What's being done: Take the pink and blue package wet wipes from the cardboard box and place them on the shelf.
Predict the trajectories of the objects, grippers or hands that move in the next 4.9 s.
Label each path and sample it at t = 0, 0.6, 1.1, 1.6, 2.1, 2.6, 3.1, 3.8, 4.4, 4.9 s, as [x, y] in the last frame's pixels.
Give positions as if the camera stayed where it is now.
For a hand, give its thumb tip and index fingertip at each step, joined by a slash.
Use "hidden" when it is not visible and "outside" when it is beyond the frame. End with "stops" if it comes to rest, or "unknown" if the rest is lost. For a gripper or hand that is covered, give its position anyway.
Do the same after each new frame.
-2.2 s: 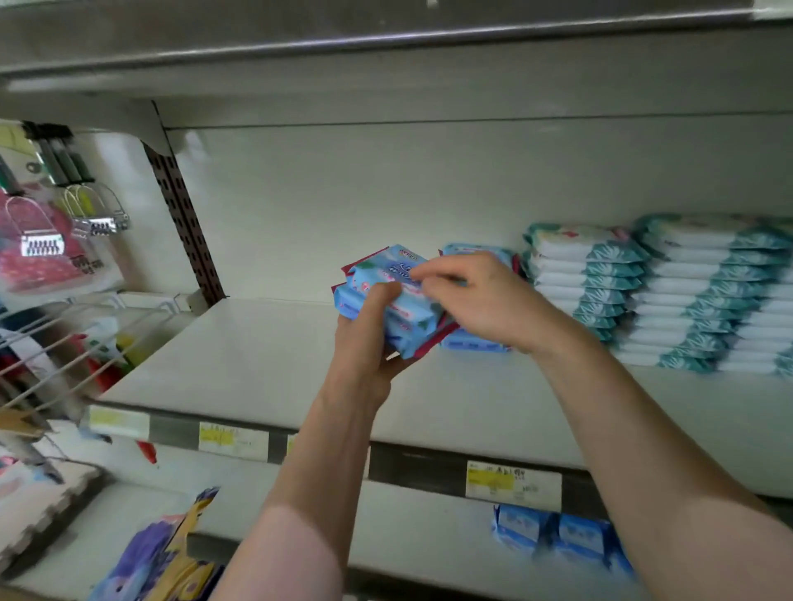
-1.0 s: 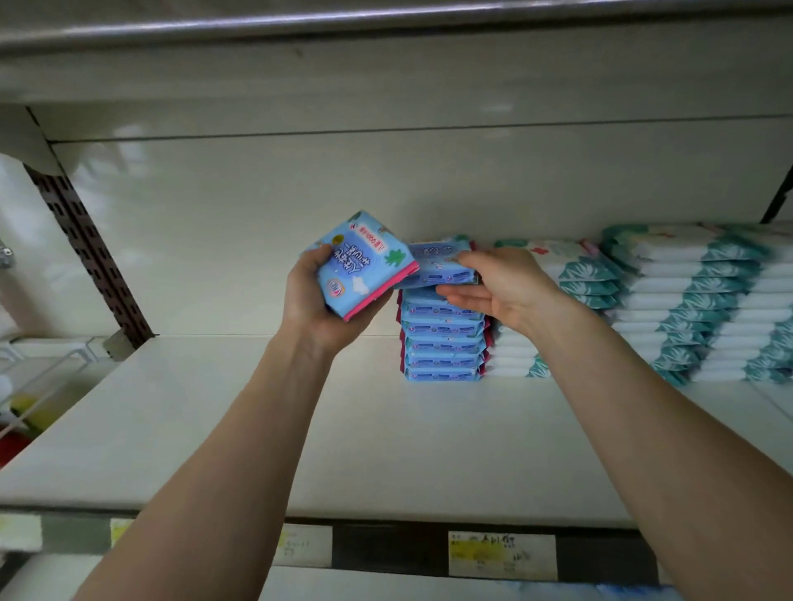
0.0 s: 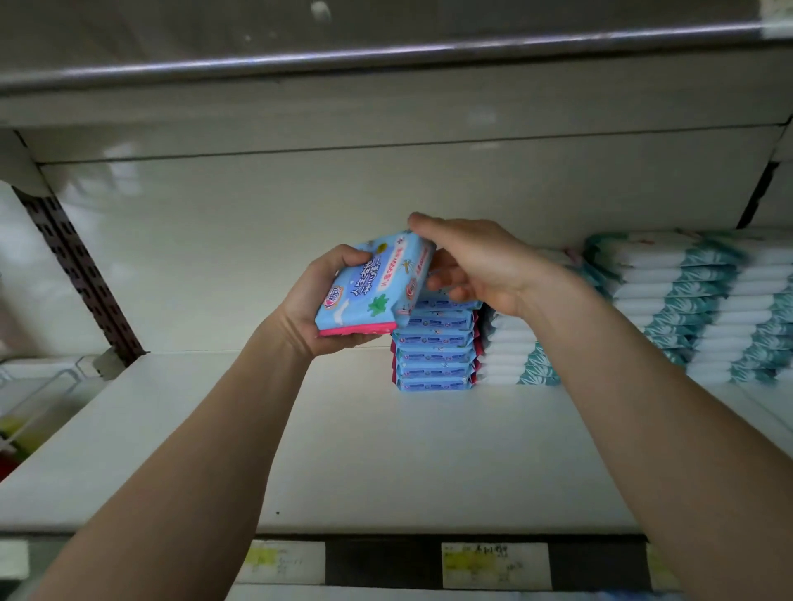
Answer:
small blue wet wipes pack with red edges: [375, 285] [405, 252] [432, 265] [428, 266] [425, 264] [429, 259] [429, 259] hidden hidden hidden
left hand: [381, 265]/[405, 278] [387, 246]/[386, 256] [414, 256]/[398, 268] [402, 296]/[404, 244] [408, 277]/[407, 250] [414, 288]/[416, 268] [523, 484]/[530, 467] unknown
right hand: [405, 223]/[410, 250] [436, 242]/[448, 222] [451, 282]/[457, 262] [457, 298]/[451, 252] [438, 266]/[441, 255] [464, 284]/[453, 277] [572, 493]/[561, 487] unknown

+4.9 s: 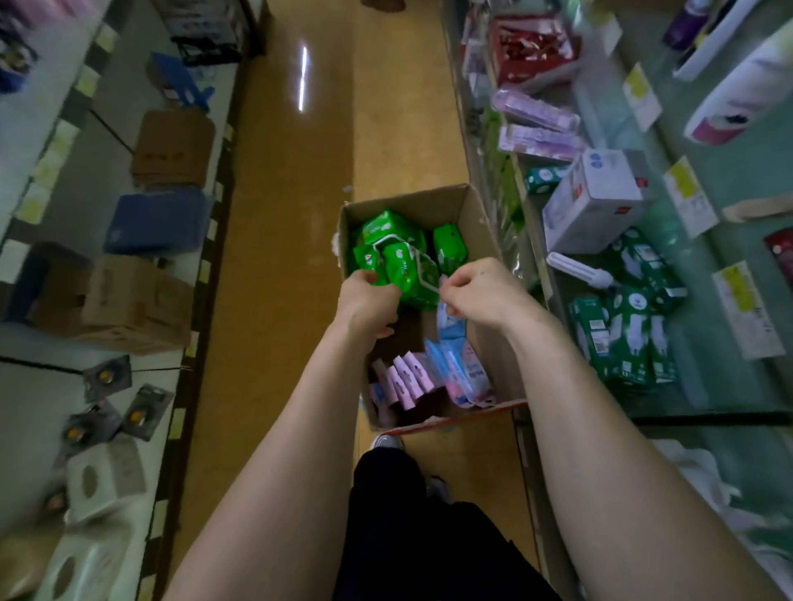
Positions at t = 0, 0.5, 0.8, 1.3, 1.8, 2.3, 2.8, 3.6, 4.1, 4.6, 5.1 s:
pink and blue wet wipes pack: [451, 316] [451, 316] [451, 316] [455, 303] [432, 316] [422, 340] [417, 298] outside outside hidden hidden
pink and blue wet wipes pack: [471, 369] [471, 369] [471, 369] [471, 369] [471, 369] [466, 365] [452, 291] outside hidden hidden hidden
left hand: [393, 285]/[376, 270] [407, 314]/[401, 310] [419, 316]/[417, 313] [410, 314]/[414, 308] [452, 305]/[430, 302] [440, 309]/[419, 316] [432, 287]/[423, 296] outside unknown
right hand: [444, 291]/[441, 305] [471, 359]/[466, 362] [453, 337]/[459, 331] [437, 321]/[469, 305] [417, 344]/[412, 328] [458, 368]/[477, 352] [453, 290]/[454, 296] outside/[20, 205] unknown

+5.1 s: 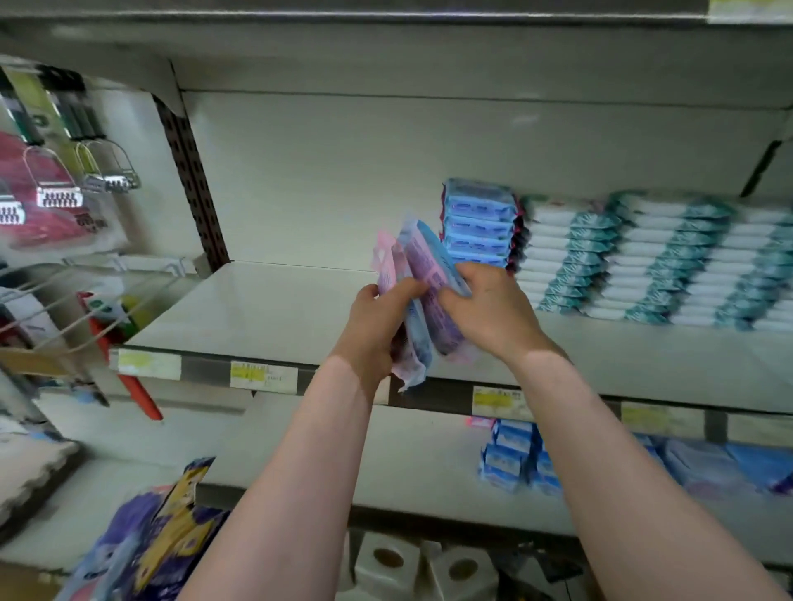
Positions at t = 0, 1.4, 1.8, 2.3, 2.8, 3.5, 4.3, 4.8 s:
pink and blue wet wipes pack: [401, 307] [358, 275] [358, 226] [379, 263] [393, 264] [392, 274] [388, 284] [388, 274]
pink and blue wet wipes pack: [436, 285] [375, 237] [375, 237] [375, 237] [361, 273] [366, 280] [386, 289] [386, 289]
left hand: [424, 285]/[414, 288] [345, 251]/[368, 251] [350, 224]/[355, 222] [355, 231]/[362, 249] [382, 309]/[359, 286] [351, 302]/[345, 262] [365, 302]/[372, 275] [360, 293]/[371, 261]
right hand: [438, 284]/[441, 287] [374, 260]/[364, 268] [378, 223]/[393, 210] [376, 250]/[381, 259] [393, 260]/[407, 258] [413, 266]/[412, 264] [409, 301]/[390, 266] [417, 281]/[402, 256]

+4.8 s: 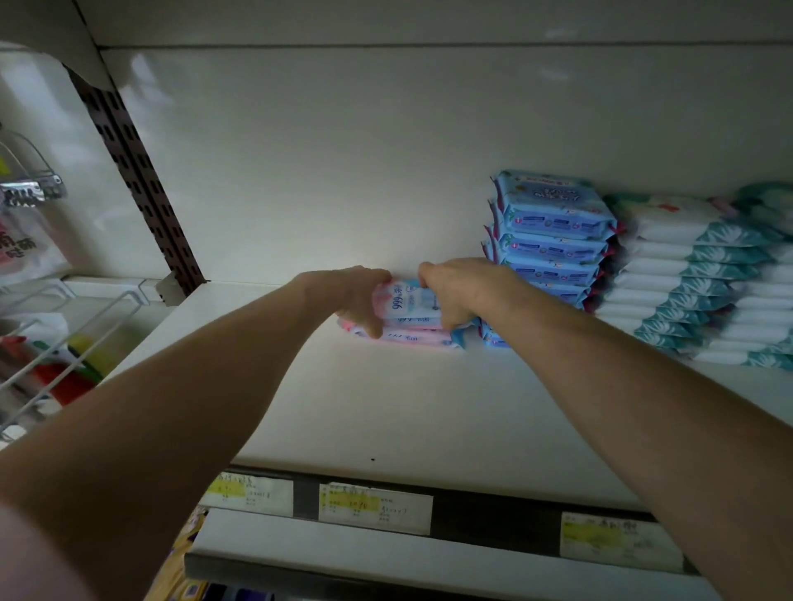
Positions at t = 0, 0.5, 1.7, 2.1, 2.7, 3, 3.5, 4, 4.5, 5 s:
left hand: [376, 331]/[387, 282] [370, 341]/[373, 309] [383, 318]/[387, 286] [390, 317]/[391, 280] [390, 317]/[385, 279] [407, 325]/[403, 299] [566, 486]/[564, 435] outside unknown
right hand: [454, 317]/[430, 279] [440, 322]/[425, 281] [450, 324]/[426, 279] [445, 323]/[427, 271] [433, 328]/[427, 282] [459, 327]/[443, 305] [683, 585]/[661, 564] unknown

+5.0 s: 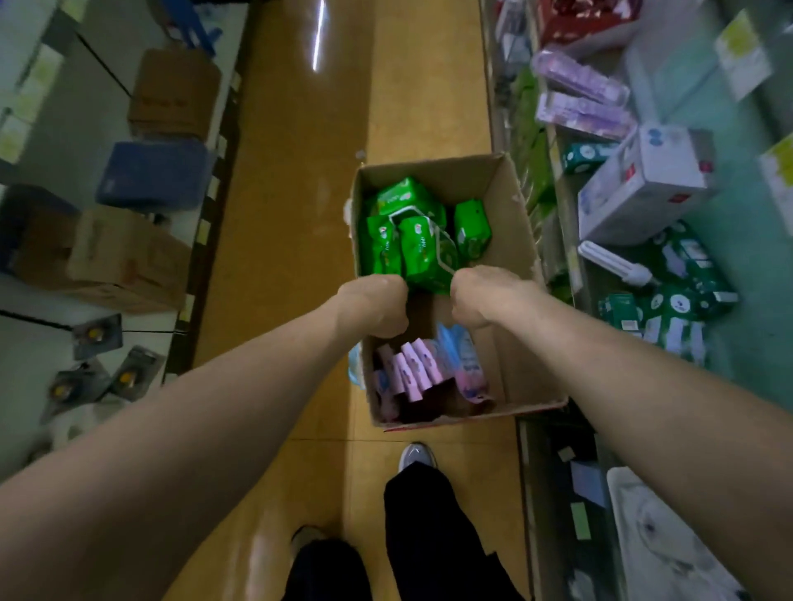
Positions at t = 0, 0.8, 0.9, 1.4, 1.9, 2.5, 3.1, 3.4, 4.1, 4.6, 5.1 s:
pink and blue wet wipes pack: [450, 357] [450, 341] [448, 341] [437, 340] [406, 266] hidden hidden hidden hidden hidden hidden
pink and blue wet wipes pack: [467, 363] [464, 348] [463, 348] [465, 342] [448, 275] hidden hidden hidden hidden hidden hidden
left hand: [400, 315]/[399, 299] [447, 370]/[433, 338] [443, 366]/[433, 338] [442, 355]/[415, 314] [427, 269]/[386, 257] outside unknown
right hand: [462, 310]/[459, 302] [452, 386]/[468, 338] [452, 385]/[470, 338] [461, 353]/[471, 344] [440, 280]/[440, 284] outside unknown

